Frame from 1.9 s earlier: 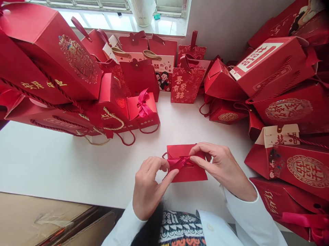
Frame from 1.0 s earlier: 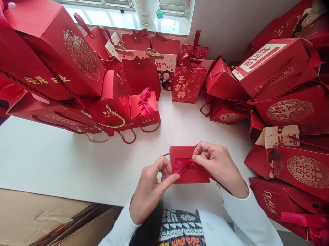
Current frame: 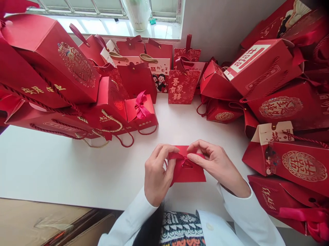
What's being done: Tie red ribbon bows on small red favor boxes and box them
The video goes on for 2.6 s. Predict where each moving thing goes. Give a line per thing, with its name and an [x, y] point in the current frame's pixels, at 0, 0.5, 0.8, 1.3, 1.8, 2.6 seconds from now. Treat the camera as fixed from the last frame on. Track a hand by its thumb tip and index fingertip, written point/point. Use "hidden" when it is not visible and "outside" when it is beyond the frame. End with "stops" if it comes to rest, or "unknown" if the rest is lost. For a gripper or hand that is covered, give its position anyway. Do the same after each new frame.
left hand: [171, 155]/[179, 154] [168, 154]/[174, 147] [169, 154]/[174, 158] [173, 152]/[176, 160] [167, 156]/[177, 155] [169, 156]/[177, 161]
right hand: [189, 155]/[188, 154] [186, 158]/[187, 164] [188, 157]/[189, 164] [185, 159]/[187, 167] [187, 157]/[188, 166] [187, 158]/[190, 168]

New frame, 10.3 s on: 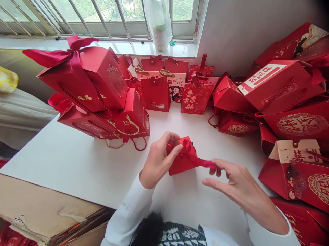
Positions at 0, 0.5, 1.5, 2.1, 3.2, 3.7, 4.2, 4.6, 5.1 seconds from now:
left hand: [182, 145]/[181, 145] [173, 151]/[173, 156] [177, 143]/[178, 147] [187, 149]/[187, 157] [188, 144]/[186, 147] [167, 137]/[172, 132] [166, 137]/[170, 130] [166, 145]/[172, 136] [169, 146]/[179, 143]
right hand: [201, 176]/[207, 174] [194, 157]/[192, 157] [187, 146]/[188, 149] [193, 142]/[191, 143] [187, 169]/[184, 170] [184, 154]/[177, 153] [186, 165]/[177, 168] [188, 165]/[179, 167] [200, 159]/[195, 152]

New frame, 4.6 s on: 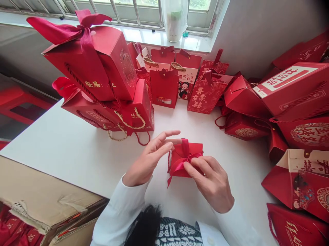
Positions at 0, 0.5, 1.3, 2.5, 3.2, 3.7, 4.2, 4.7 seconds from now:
left hand: [175, 143]/[180, 134] [176, 144]/[188, 141] [170, 150]/[179, 142] [192, 166]/[201, 167] [189, 171]/[194, 176] [193, 156]/[192, 160] [192, 157]/[192, 159] [174, 144]/[176, 141]
right hand: [195, 165]/[185, 166] [209, 160]/[205, 153] [202, 152]/[209, 159] [199, 148]/[208, 154] [200, 148]/[209, 152] [199, 156]/[201, 159] [200, 156]/[203, 161] [202, 157]/[203, 159]

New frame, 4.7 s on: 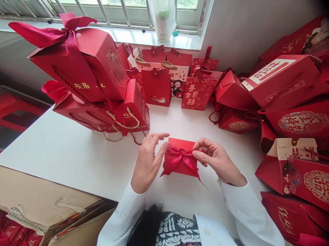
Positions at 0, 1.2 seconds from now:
right hand: [194, 151]/[197, 153] [196, 148]/[200, 143]

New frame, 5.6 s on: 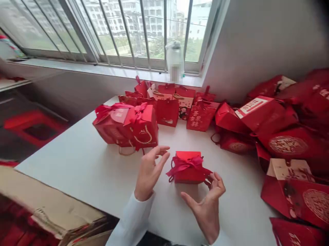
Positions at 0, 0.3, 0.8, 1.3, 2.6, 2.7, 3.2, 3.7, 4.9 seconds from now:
left hand: [174, 154]/[173, 151] [180, 158]/[178, 153] [180, 150]/[181, 147] [193, 163]/[193, 163] [179, 154]/[180, 155] [179, 155]/[180, 154] [194, 165]/[198, 168] [192, 171]/[196, 174] [181, 154]/[176, 165]
right hand: [189, 191]/[220, 175] [216, 169]/[212, 165] [201, 159]/[205, 166] [201, 157]/[205, 161] [200, 157]/[205, 151] [200, 157]/[206, 152] [199, 157]/[205, 152] [200, 157]/[204, 152] [200, 162]/[208, 160]

